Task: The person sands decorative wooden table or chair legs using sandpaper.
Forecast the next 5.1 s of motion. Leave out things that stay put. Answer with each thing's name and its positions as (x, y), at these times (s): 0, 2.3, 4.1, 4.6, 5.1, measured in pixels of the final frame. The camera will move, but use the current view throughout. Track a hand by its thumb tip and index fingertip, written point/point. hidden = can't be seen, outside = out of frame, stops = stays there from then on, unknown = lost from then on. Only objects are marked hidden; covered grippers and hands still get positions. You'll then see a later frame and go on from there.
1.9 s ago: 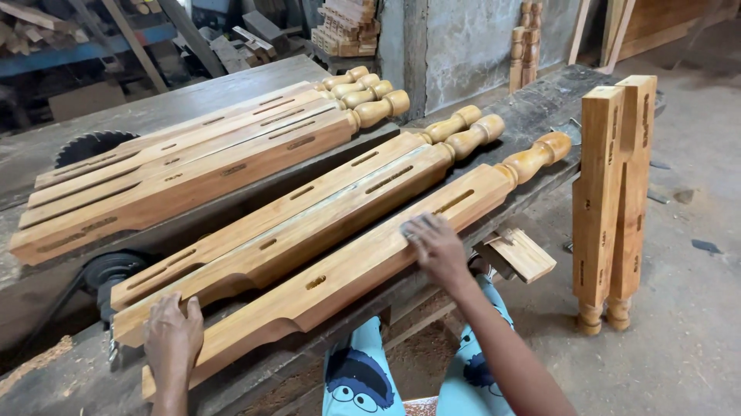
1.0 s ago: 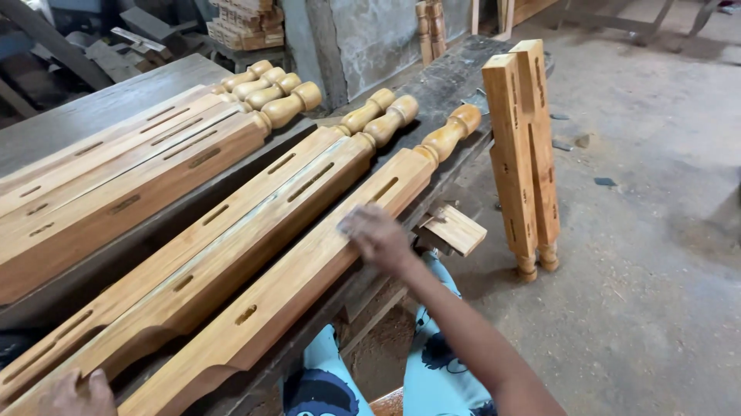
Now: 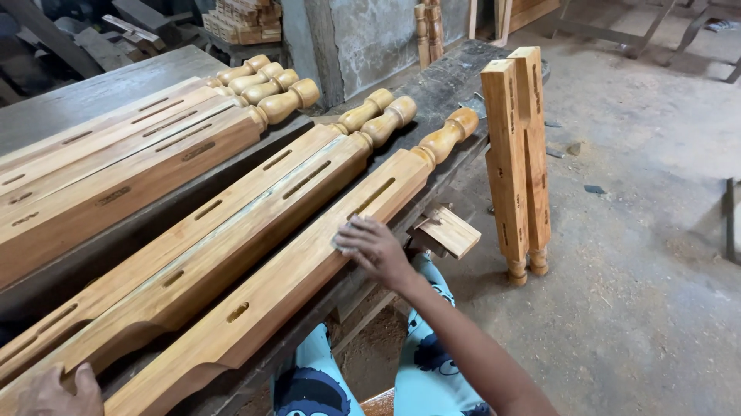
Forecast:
turned wooden leg with slots: (303, 266) (297, 277) (291, 275) (296, 276) (309, 267)
left hand: (79, 366)/(52, 370) (103, 353)/(77, 357) (97, 355)/(78, 358) (98, 356)/(80, 357) (105, 352)/(78, 358)

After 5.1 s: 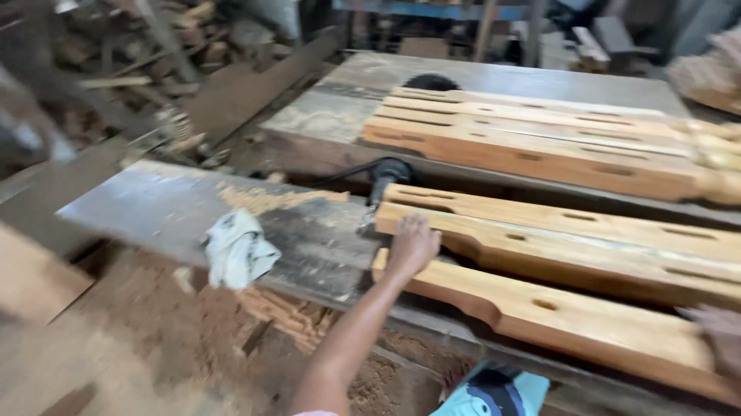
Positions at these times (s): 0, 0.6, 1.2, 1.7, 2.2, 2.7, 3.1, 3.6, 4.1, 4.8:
turned wooden leg with slots: (608, 329) (644, 346) (623, 329) (621, 327) (616, 332) (618, 329) (613, 328) (609, 326) (613, 330) (619, 326)
dark piece of sandpaper: hidden outside outside outside (665, 317) outside outside (650, 336) outside outside
right hand: (695, 339)/(687, 319) outside outside outside (658, 330)/(654, 308) outside outside (646, 349)/(641, 331) outside outside

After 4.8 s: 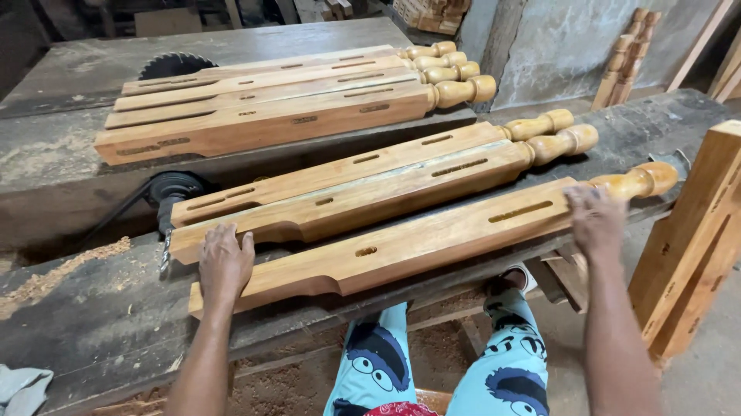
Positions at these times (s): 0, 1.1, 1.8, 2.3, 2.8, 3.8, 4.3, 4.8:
dark piece of sandpaper: (577, 193) (520, 187) (527, 178) (429, 235) (555, 208) (425, 249) (523, 213) (452, 227)
left hand: (248, 235)/(228, 226) (250, 233)/(233, 225) (251, 233)/(233, 225) (252, 233)/(236, 225) (252, 232)/(232, 223) (252, 232)/(234, 224) (309, 239)/(298, 261) (364, 232)/(356, 254)
right hand: (570, 194)/(571, 190) (514, 185)/(514, 180) (524, 178)/(522, 173) (422, 252)/(413, 237) (552, 210)/(544, 204) (420, 261)/(412, 248) (520, 218)/(514, 207) (448, 233)/(448, 220)

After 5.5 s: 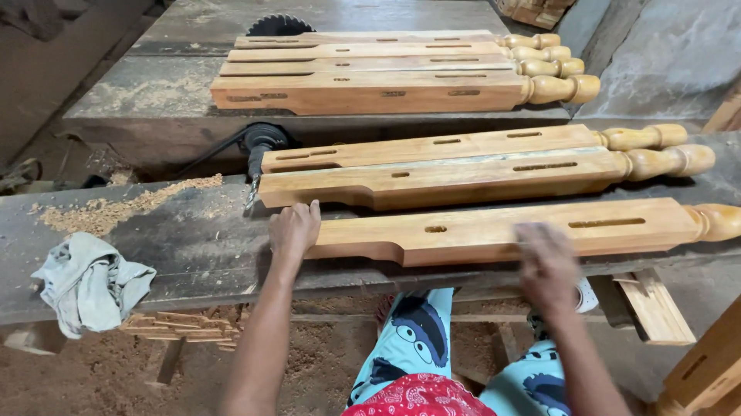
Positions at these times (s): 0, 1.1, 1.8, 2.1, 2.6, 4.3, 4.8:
turned wooden leg with slots: (504, 233) (505, 227) (503, 228) (507, 226) (513, 231) (542, 233) (530, 224)
dark piece of sandpaper: (529, 235) (616, 189) (619, 196) (686, 194) (685, 190) hidden hidden
left hand: (314, 201)/(308, 229) (311, 194)/(307, 214) (312, 194)/(308, 213) (415, 210)/(404, 199) (488, 262)/(499, 206) (497, 260)/(505, 223) (487, 251)/(482, 205)
right hand: (518, 243)/(508, 243) (613, 183)/(614, 181) (612, 189)/(611, 197) (677, 190)/(682, 185) (686, 192)/(683, 182) unknown

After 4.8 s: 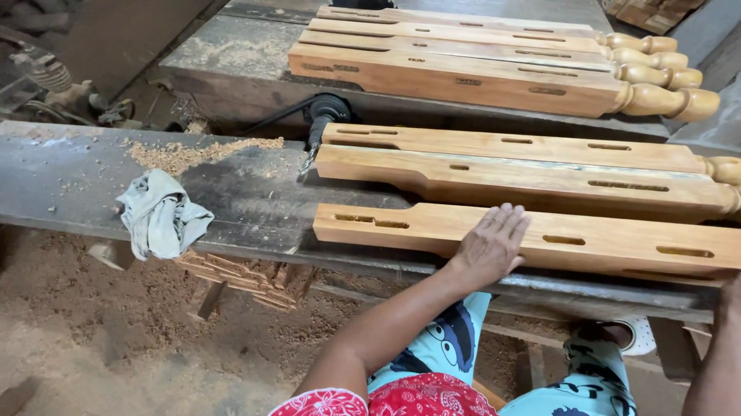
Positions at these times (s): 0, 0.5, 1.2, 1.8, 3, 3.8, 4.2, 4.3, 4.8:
turned wooden leg with slots: (573, 243) (570, 244) (550, 244) (550, 241) (549, 247) (545, 243) stops
dark piece of sandpaper: hidden hidden (414, 221) outside outside (487, 223) outside outside (394, 208)
left hand: (520, 261)/(523, 213) (385, 225)/(379, 198) (355, 185)/(348, 202) (357, 188)/(347, 211) (349, 189)/(341, 206) (346, 185)/(340, 201) (350, 187)/(342, 207) (351, 187)/(343, 206) (344, 183)/(342, 199)

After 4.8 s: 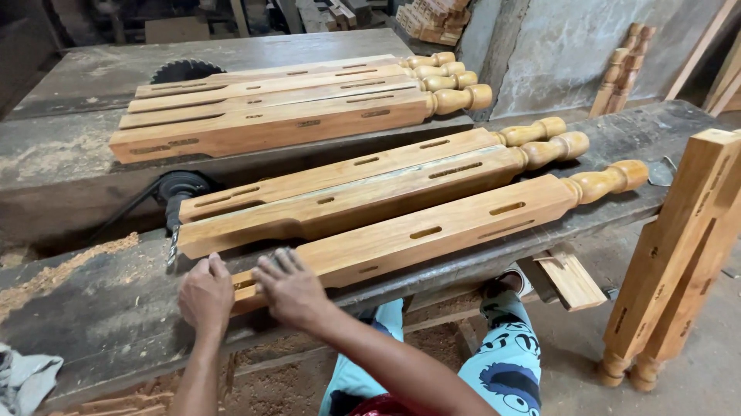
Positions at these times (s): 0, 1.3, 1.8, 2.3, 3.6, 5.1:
turned wooden leg with slots: (419, 239) (419, 243) (422, 242) (428, 238) (374, 177) (367, 163)
dark piece of sandpaper: (273, 263) (371, 276) (554, 275) (530, 261) (483, 243) (523, 242)
left hand: (215, 257)/(221, 273) (224, 260)/(223, 276) (445, 267)/(430, 217) (452, 258)/(464, 215) (401, 193)/(405, 150) (405, 165)/(388, 126)
right hand: (268, 281)/(266, 269) (380, 285)/(365, 273) (585, 274)/(571, 266) (556, 262)/(546, 253) (510, 235)/(492, 231) (529, 249)/(523, 228)

